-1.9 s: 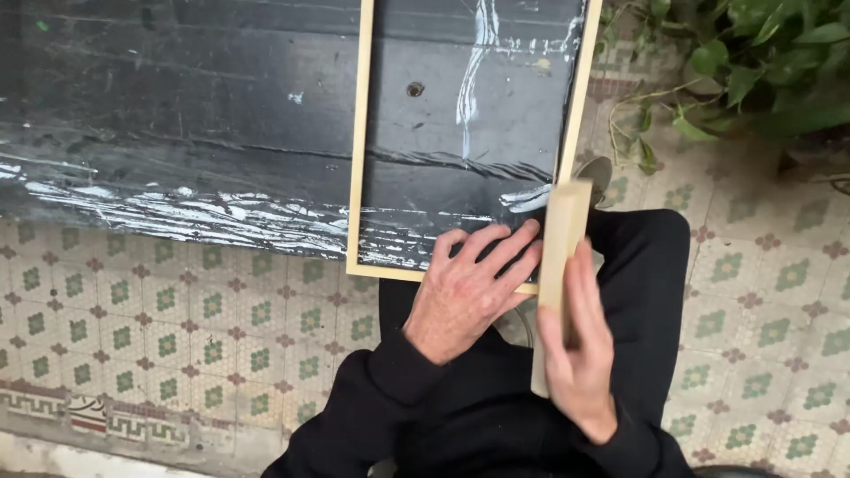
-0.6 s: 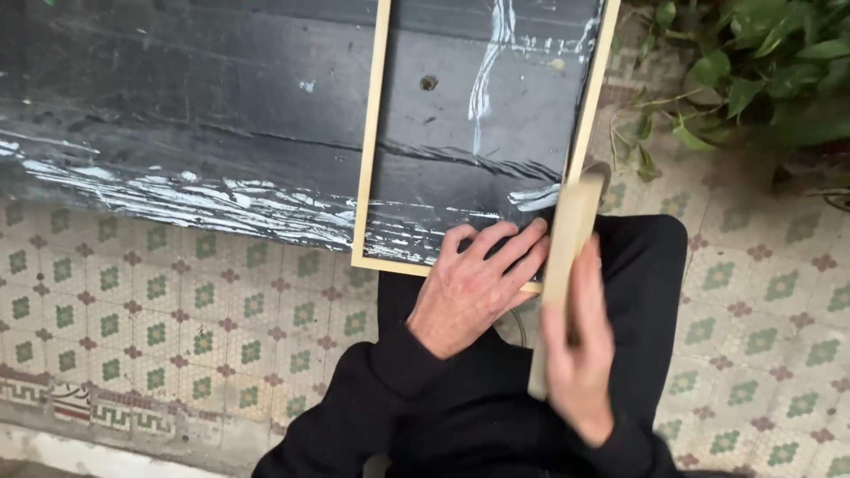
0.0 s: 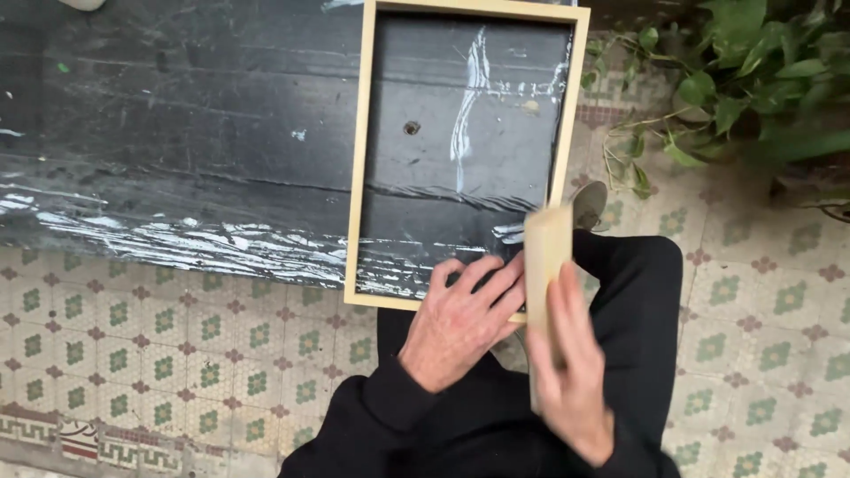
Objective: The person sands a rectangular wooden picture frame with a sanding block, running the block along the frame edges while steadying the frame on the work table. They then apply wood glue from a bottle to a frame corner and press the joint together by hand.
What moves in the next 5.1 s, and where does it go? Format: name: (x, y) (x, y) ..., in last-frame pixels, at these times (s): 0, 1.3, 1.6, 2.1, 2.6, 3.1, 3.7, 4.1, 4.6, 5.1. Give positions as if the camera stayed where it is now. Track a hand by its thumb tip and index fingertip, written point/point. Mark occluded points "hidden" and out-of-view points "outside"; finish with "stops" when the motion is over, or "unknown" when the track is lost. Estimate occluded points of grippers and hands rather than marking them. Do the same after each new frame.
rectangular wooden picture frame: (462, 157) (457, 169) (457, 160) (463, 136) (462, 171) (462, 171) (441, 167) (447, 184) (528, 229) (528, 312)
long wooden sanding block: (546, 303) (584, 94) (550, 324) (669, 111) (649, 317) (644, 314) (541, 248) (527, 89) (630, 136) (581, 283)
left hand: (516, 321)/(530, 267) (516, 333)/(526, 275) (517, 332)/(527, 277) (518, 305)/(532, 242) (526, 346)/(557, 307) (541, 40)/outside (444, 52)/(464, 15) (437, 50)/(459, 19) (495, 81)/(519, 46) (492, 125)/(526, 91)
right hand: (538, 304)/(559, 257) (575, 106)/(607, 38) (542, 349)/(555, 309) (665, 110)/(693, 53) (647, 314)/(659, 272) (642, 314)/(653, 271) (537, 262)/(553, 208) (522, 98)/(542, 39) (628, 157)/(662, 89) (584, 353)/(583, 343)

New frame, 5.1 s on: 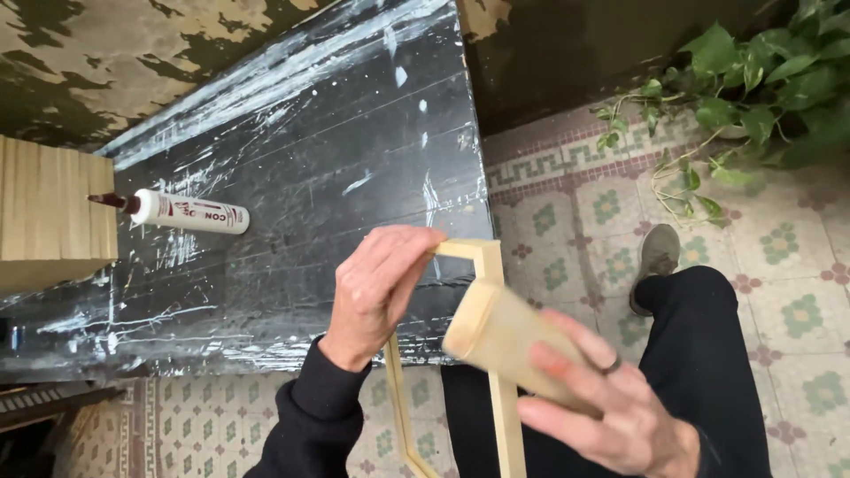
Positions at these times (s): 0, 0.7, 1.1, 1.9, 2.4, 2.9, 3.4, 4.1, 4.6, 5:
rectangular wooden picture frame: (449, 378) (442, 394) (479, 325) (447, 286) (428, 302) (429, 291) (420, 300) (424, 295) (424, 293) (430, 299)
long wooden sanding block: (531, 352) (561, 257) (651, 319) (587, 339) (577, 338) (577, 336) (557, 349) (564, 368) (558, 319) (558, 380)
left hand: (426, 254)/(432, 236) (413, 264)/(413, 244) (356, 251)/(352, 233) (340, 275)/(332, 264) (496, 383)/(494, 341) (517, 386)/(534, 370) (525, 381)/(529, 344) (526, 381)/(529, 336) stops
right hand: (549, 411)/(528, 401) (567, 306)/(561, 267) (660, 324)/(650, 292) (599, 341)/(591, 302) (588, 345)/(580, 303) (592, 343)/(584, 303) (560, 356)/(586, 303) (562, 363)/(579, 312) (557, 330)/(572, 277) (561, 385)/(569, 328)

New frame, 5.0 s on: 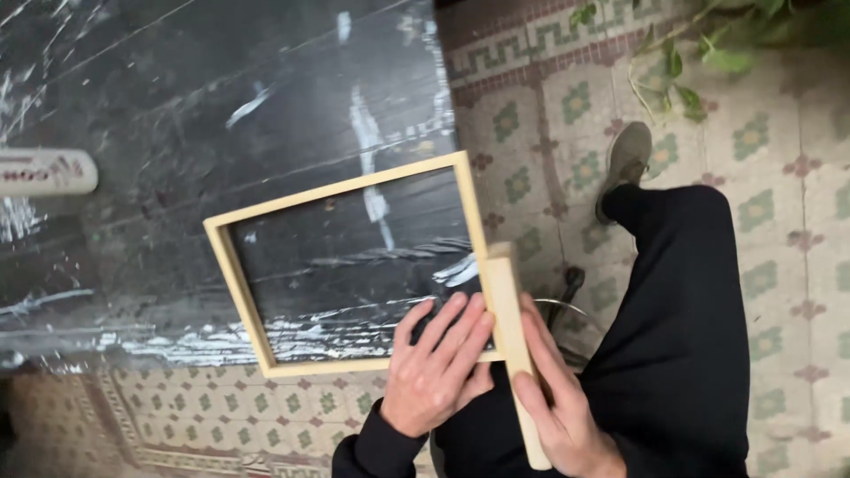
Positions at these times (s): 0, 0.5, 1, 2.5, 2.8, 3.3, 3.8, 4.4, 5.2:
rectangular wooden picture frame: (361, 275) (371, 265) (372, 268) (361, 271) (364, 273) (364, 259) (361, 258) (349, 264) (351, 256)
long wooden sanding block: (518, 356) (521, 330) (513, 301) (469, 161) (519, 292) (527, 261) (522, 218) (491, 203) (482, 174)
right hand: (522, 360)/(530, 295) (521, 347)/(523, 283) (509, 321)/(514, 256) (471, 170)/(478, 102) (512, 295)/(524, 227) (520, 283)/(543, 218) (514, 242)/(537, 175) (482, 211)/(492, 151) (481, 185)/(502, 118)

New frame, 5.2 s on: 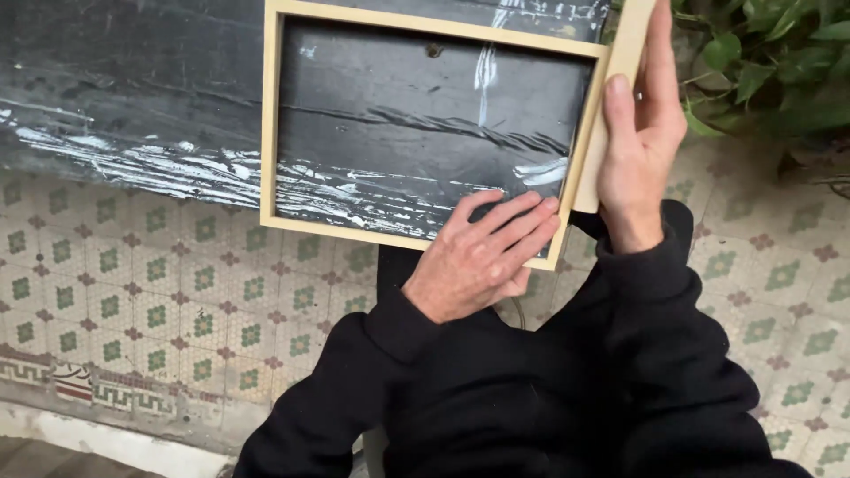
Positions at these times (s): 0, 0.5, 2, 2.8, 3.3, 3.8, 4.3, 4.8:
rectangular wooden picture frame: (425, 133) (423, 139) (452, 143) (439, 183) (489, 113) (489, 110) (506, 96) (499, 96)
long wooden sanding block: (612, 86) (607, 91) (658, 249) (653, 255) (637, 266) (605, 266) (594, 257) (592, 257)
left hand: (521, 263)/(557, 215) (518, 267)/(549, 219) (554, 268)/(570, 245) (433, 89)/(432, 71) (398, 93)/(382, 87) (397, 95)/(380, 89) (527, 271)/(528, 223) (528, 273)/(538, 256)
right hand: (614, 94)/(661, 33) (602, 86)/(643, 16) (654, 253)/(673, 212) (649, 260)/(672, 214) (669, 271)/(642, 211) (630, 272)/(618, 208) (617, 268)/(606, 205) (614, 269)/(606, 207)

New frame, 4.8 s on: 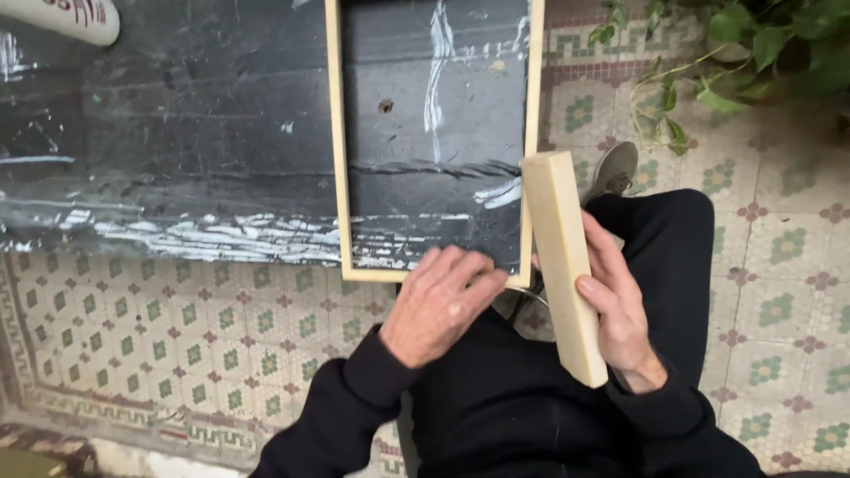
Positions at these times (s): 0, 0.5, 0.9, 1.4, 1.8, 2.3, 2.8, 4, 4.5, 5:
long wooden sanding block: (564, 268) (570, 256) (545, 296) (541, 291) (538, 278) (544, 301) (563, 241) (556, 287) (566, 172) (562, 46)
left hand: (495, 292)/(501, 275) (511, 289)/(519, 241) (515, 290)/(530, 232) (510, 287)/(523, 228) (510, 285)/(523, 228) (514, 287)/(526, 230) (517, 290)/(533, 228) (517, 292)/(527, 229) (514, 294)/(528, 233) (511, 299)/(529, 236)
right hand: (583, 279)/(576, 215) (588, 266)/(590, 201) (547, 309)/(566, 254) (533, 288)/(552, 228) (537, 286)/(555, 229) (544, 311)/(561, 254) (554, 260)/(582, 204) (550, 289)/(576, 235) (562, 186)/(590, 127) (562, 56)/outside

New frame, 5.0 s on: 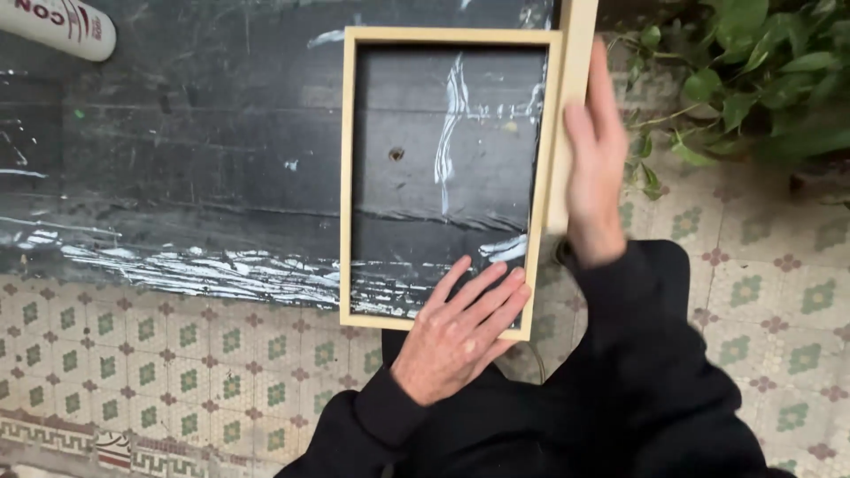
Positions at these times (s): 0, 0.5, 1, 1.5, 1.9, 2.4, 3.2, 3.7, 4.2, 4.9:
long wooden sanding block: (570, 106) (569, 43) (565, 18) (566, 53) (581, 60) (570, 171) (582, 90) (578, 60) (582, 55) (572, 153)
right hand: (570, 117)/(600, 58) (571, 56)/(598, 4) (564, 27)/outside (569, 56)/outside (580, 57)/(605, 0) (566, 175)/(591, 118) (576, 109)/(602, 52) (587, 66)/(609, 8) (589, 52)/outside (568, 136)/(598, 77)

